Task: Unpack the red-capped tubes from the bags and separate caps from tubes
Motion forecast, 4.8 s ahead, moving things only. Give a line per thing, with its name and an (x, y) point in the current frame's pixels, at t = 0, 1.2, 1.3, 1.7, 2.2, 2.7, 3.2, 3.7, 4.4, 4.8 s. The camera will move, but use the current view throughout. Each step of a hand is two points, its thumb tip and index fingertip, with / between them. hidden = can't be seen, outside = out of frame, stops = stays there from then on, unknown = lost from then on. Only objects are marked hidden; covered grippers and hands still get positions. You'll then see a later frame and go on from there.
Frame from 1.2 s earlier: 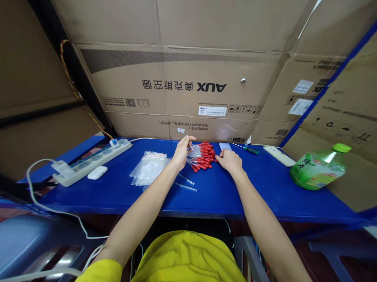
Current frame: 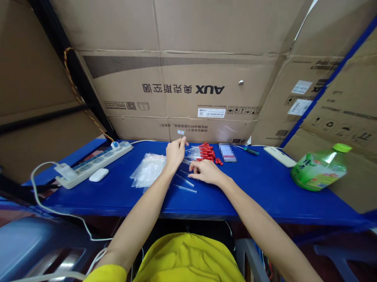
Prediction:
clear tube with red cap: hidden (201, 156) (196, 153) (191, 153) (188, 157) (185, 155) (188, 152) (203, 147) stops
left hand: (185, 137)/(188, 147) (188, 136)/(193, 143) (187, 136)/(189, 147) (179, 137)/(180, 149) (174, 142)/(173, 151) (171, 140)/(170, 148) (169, 134)/(167, 142) (185, 131)/(193, 134) (189, 136)/(189, 146) (190, 134)/(195, 150)
right hand: (190, 176)/(191, 172) (201, 157)/(202, 156) (198, 160)/(199, 158) (194, 157)/(196, 162) (190, 160)/(193, 165) (189, 158)/(191, 164) (193, 156)/(194, 161) (208, 144)/(205, 152) (206, 144)/(204, 156) (203, 146)/(202, 157)

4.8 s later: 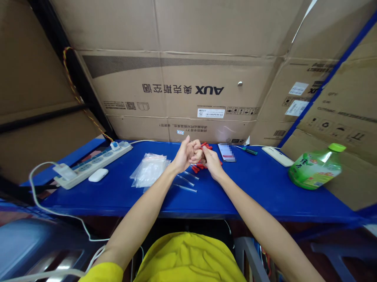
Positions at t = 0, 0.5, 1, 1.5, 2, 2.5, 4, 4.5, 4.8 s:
clear tube with red cap: (200, 146) (199, 148) (200, 148) (199, 147) (199, 147) (199, 147) (205, 147) (211, 155) (212, 157)
left hand: (190, 134)/(196, 149) (177, 134)/(186, 148) (179, 136)/(186, 148) (179, 137)/(185, 147) (178, 135)/(185, 147) (179, 133)/(185, 145) (206, 150)/(201, 149) (211, 157)/(209, 160) (212, 160)/(211, 164)
right hand: (203, 146)/(202, 156) (202, 147)/(203, 158) (204, 148)/(203, 157) (202, 149)/(201, 155) (203, 148)/(201, 155) (204, 148)/(203, 155) (219, 137)/(213, 142) (228, 137)/(221, 146) (228, 137)/(222, 149)

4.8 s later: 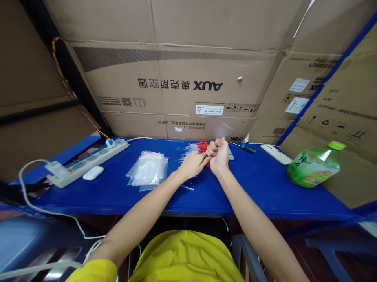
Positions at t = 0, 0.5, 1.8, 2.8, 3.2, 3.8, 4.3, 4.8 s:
clear tube with red cap: (210, 155) (213, 158) (211, 148) (207, 154) (211, 150) (207, 148) (196, 142) (193, 140)
left hand: (210, 158)/(208, 162) (213, 160)/(208, 167) (208, 153)/(203, 159) (210, 155)/(206, 163) (209, 152)/(203, 161) (206, 152)/(209, 150) (198, 145)/(199, 147) (196, 144)/(196, 147)
right hand: (226, 134)/(220, 147) (227, 141)/(228, 149) (223, 134)/(221, 145) (206, 145)/(212, 154) (220, 140)/(218, 154) (208, 144)/(209, 153) (223, 143)/(228, 127) (214, 148)/(220, 129)

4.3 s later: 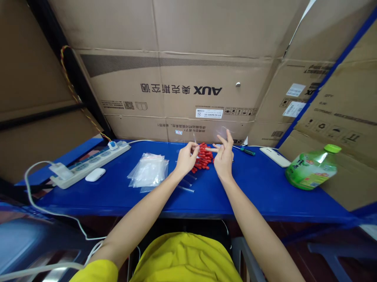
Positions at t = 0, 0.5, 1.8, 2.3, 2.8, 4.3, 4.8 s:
clear tube with red cap: (196, 144) (193, 143) (196, 144) (185, 149) (182, 154) (181, 154) (187, 149)
left hand: (199, 147)/(199, 149) (197, 146)/(196, 149) (187, 134)/(193, 142) (166, 134)/(170, 148) (163, 137)/(166, 149) (162, 138)/(162, 148) (176, 134)/(177, 136)
right hand: (222, 145)/(227, 130) (214, 150)/(220, 132) (199, 143)/(197, 143) (186, 152)/(188, 154) (183, 156)/(187, 161) (185, 158)/(187, 165) (192, 154)/(191, 155)

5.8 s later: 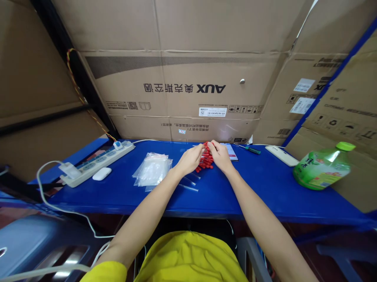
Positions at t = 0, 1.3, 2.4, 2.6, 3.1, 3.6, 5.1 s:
right hand: (208, 143)/(211, 152) (208, 145)/(205, 144) (204, 155)/(202, 156) stops

